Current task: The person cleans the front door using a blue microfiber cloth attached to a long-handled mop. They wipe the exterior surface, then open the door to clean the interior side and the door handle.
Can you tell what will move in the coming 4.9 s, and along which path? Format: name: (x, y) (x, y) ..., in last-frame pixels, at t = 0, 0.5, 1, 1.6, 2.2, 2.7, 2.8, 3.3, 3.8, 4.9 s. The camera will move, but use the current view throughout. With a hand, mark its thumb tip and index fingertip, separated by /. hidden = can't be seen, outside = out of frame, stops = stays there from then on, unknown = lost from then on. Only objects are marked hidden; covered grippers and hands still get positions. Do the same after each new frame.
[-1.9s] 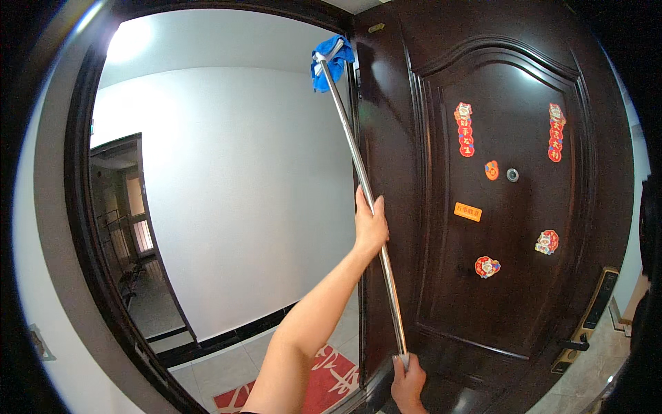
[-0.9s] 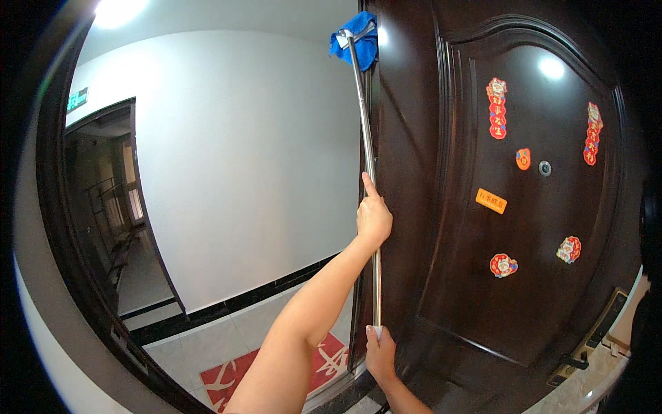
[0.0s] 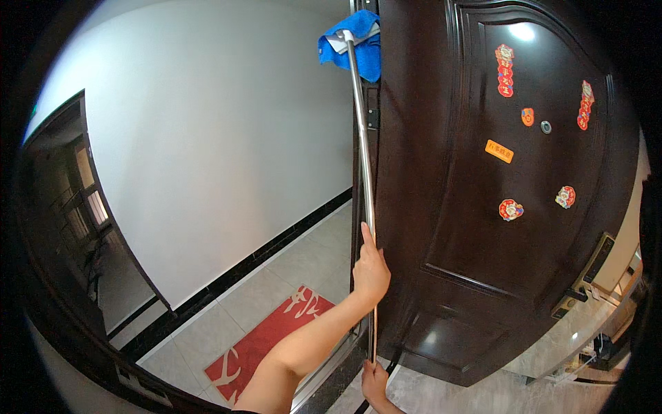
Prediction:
long-handled mop with blue cloth: (367, 176) (378, 189) (378, 243) (380, 256) (374, 255) (370, 188) (372, 174) (369, 120) (332, 71) (383, 27)
left hand: (381, 252)/(360, 226) (393, 245)/(380, 238) (393, 310)/(381, 302) (399, 325)/(384, 315) (395, 309)/(380, 301) (390, 238)/(373, 227) (390, 220)/(371, 209) (393, 161)/(377, 153) (371, 107)/(350, 101) (367, 17)/(323, 21)
right hand: (365, 361)/(364, 371) (379, 373)/(377, 384) (380, 413)/outside outside outside (384, 373)/(386, 382) (384, 363)/(385, 372) (403, 335)/(404, 334) (443, 307)/(442, 297) (467, 243)/(469, 228)

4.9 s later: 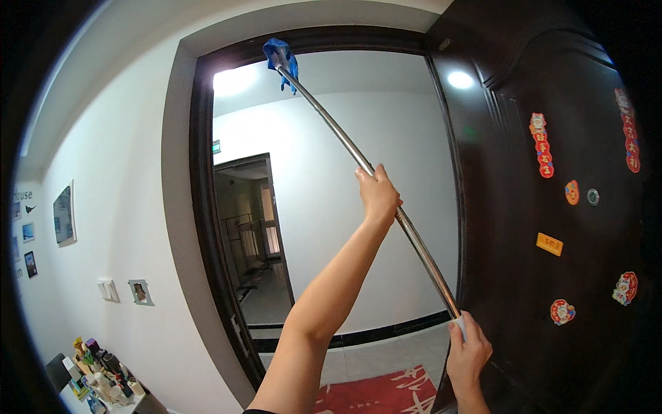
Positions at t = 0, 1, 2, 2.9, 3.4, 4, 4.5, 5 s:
long-handled mop with blue cloth: (374, 178) (459, 211) (217, 235) (254, 351) (275, 400) (281, 413) (287, 398) outside
left hand: (380, 166)/(368, 170) (477, 221)/(471, 223) (231, 239)/(217, 231) (276, 396)/(259, 383) outside outside outside outside
right hand: (453, 324)/(464, 314) (510, 377)/(518, 367) (261, 378)/(262, 397) outside outside outside outside outside

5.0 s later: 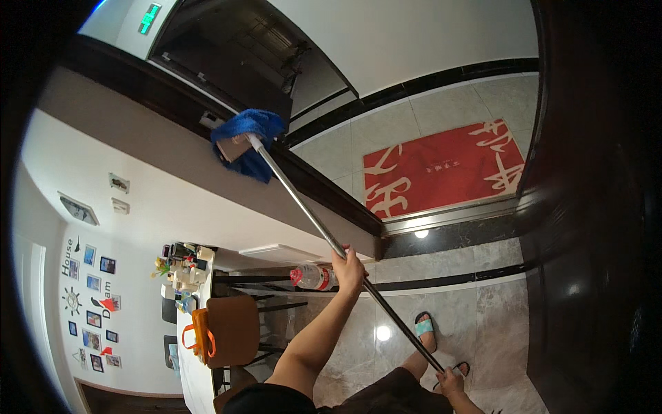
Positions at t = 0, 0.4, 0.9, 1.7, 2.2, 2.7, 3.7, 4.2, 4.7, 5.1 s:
long-handled mop with blue cloth: (328, 236) (362, 271) (386, 291) (372, 274) (299, 225) (258, 198) hidden hidden hidden hidden
left hand: (352, 247)/(347, 246) (380, 278)/(376, 278) (397, 296)/(393, 295) (386, 281)/(374, 281) (321, 253)/(304, 248) (260, 354)/(219, 318) unknown
right hand: (435, 373)/(445, 375) (439, 391)/(447, 388) (438, 409)/(443, 409) (436, 375)/(438, 374) (416, 363)/(421, 361) (381, 381)/(386, 377) outside outside outside outside

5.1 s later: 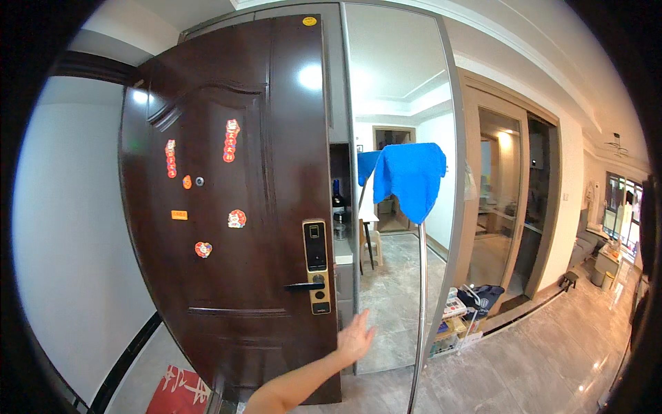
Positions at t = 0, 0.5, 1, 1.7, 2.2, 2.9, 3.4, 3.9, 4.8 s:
long-handled mop with blue cloth: (423, 269) (481, 282) (540, 270) (502, 246) (436, 256) (256, 259) (198, 257) (163, 276) (97, 244)
dark brown front door: (217, 236) (217, 236) (229, 245) (237, 256) (248, 267) (125, 279) (116, 302) (105, 314) (83, 261)
left hand: (375, 329)/(367, 311) (349, 327)/(346, 311) (319, 292)/(314, 281) (322, 312)/(305, 313) (272, 364)/(267, 360) (130, 411)/(110, 402) outside/(166, 391) outside/(133, 396) (109, 409)/(93, 382)
right hand: outside outside outside outside (467, 413)/outside (381, 408)/(385, 409) (308, 391)/(319, 394) (288, 398)/(297, 398) (201, 395)/(207, 400)

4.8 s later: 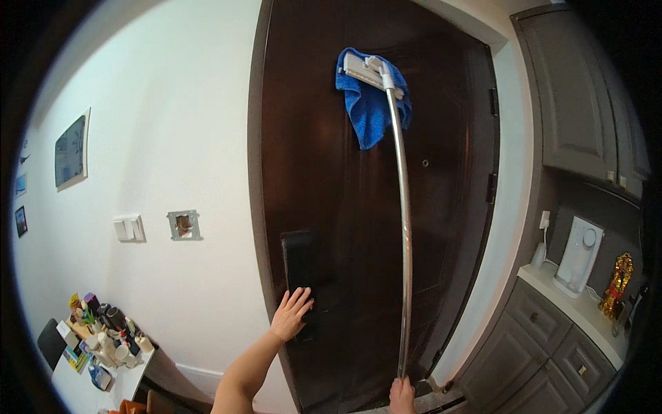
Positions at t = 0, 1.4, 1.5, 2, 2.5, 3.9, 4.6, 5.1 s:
long-handled mop with blue cloth: (404, 202) (359, 136) (356, 149) (321, 260) (377, 144) (484, 163) (481, 196) (446, 199)
left hand: (305, 323)/(313, 300) (312, 321)/(307, 305) (312, 321)/(308, 305) (316, 320)/(312, 304) (311, 324)/(308, 307) (295, 330)/(295, 311) stops
right hand: (397, 378)/(395, 383) (367, 240)/(377, 251) (363, 262)/(374, 270) outside (384, 250)/(393, 260) (472, 219)/(471, 230) (467, 278)/(467, 286) (437, 305)/(440, 306)

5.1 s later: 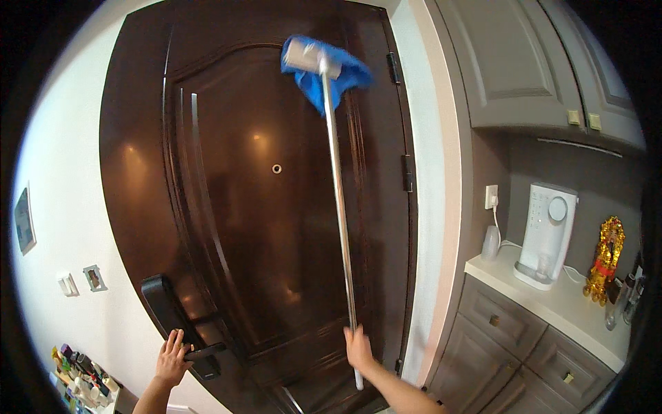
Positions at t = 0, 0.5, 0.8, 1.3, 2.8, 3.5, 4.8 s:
long-handled mop with blue cloth: (340, 202) (298, 223) (289, 216) (285, 291) (382, 270) (397, 391) outside
left hand: (191, 364)/(189, 348) (190, 366)/(187, 348) (198, 365)/(191, 346) (199, 369)/(187, 351) (197, 362)/(190, 347) (188, 357)/(182, 344) (195, 341)/(189, 333)
right hand: (346, 329)/(356, 328) (331, 365)/(344, 362) (319, 359)/(332, 358) outside (370, 361)/(372, 365) outside outside

